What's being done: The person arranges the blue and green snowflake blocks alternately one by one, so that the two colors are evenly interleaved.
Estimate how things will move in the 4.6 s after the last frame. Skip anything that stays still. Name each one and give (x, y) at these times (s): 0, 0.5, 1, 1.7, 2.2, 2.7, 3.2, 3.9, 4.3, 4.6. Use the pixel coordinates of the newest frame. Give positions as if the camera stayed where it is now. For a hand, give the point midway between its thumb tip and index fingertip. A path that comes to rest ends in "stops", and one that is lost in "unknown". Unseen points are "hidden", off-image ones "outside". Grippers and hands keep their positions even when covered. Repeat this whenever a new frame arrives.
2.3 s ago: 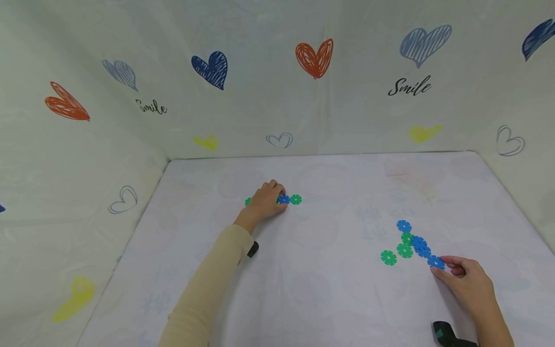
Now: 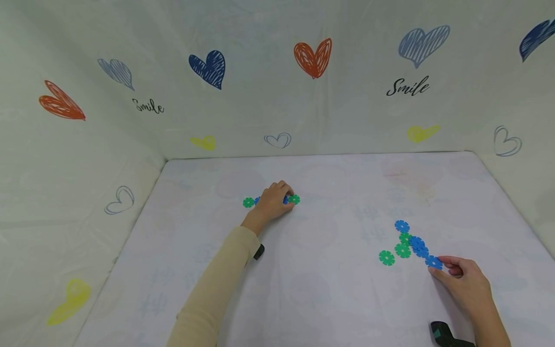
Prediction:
blue snowflake block: (434, 262) (434, 262) (433, 262) (386, 229) (350, 213) (327, 207) (312, 201) (306, 199) stops
right hand: (437, 266) (438, 266) (440, 265) (389, 229) (352, 215) (329, 208) (312, 201) (305, 199) stops

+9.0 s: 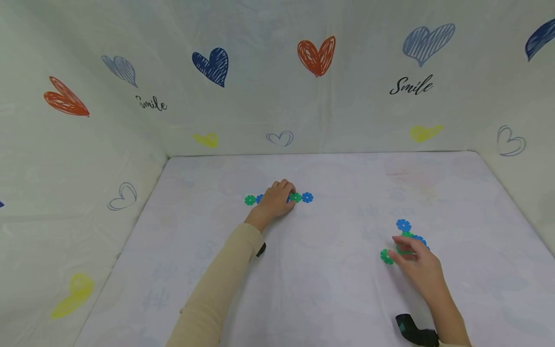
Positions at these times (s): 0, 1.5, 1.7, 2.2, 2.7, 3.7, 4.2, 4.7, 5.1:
left hand: (292, 198) (292, 198) (292, 198) (296, 197) (305, 198) stops
right hand: (390, 247) (391, 260) stops

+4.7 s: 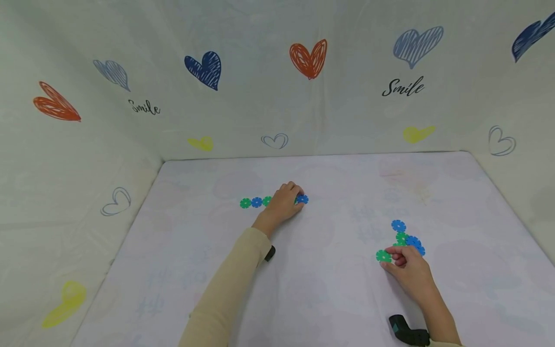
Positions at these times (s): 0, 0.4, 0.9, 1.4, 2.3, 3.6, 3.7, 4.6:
green snowflake block: (383, 255) (383, 256) (382, 255) (381, 258) (372, 248) (323, 202) (322, 202) (316, 198)
right hand: (386, 261) (386, 261) (383, 261) (381, 264) (372, 250) (321, 203) (321, 203) (316, 200)

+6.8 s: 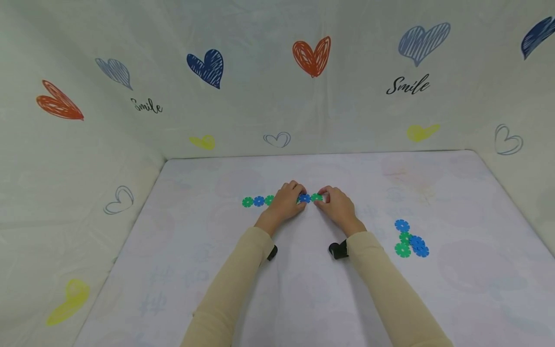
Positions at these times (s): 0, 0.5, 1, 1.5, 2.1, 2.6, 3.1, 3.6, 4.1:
right hand: (316, 200) (316, 198) (324, 203) (347, 208) (380, 221) (411, 233) (421, 242) (419, 248) (417, 248)

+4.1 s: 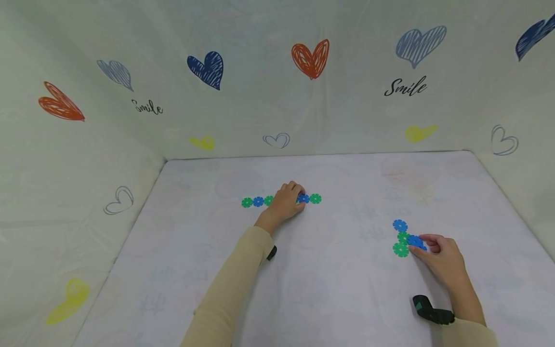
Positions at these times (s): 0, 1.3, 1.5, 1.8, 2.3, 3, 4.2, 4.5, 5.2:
blue snowflake block: (415, 241) (416, 242) (416, 242) (416, 242) (416, 241) (416, 241) (405, 224) (380, 215) (348, 204)
left hand: (302, 199) (305, 198) (308, 198) (311, 199) stops
right hand: (418, 243) (418, 244) (418, 244) (417, 245) (417, 244) (417, 244) (406, 226) (380, 217) (347, 205)

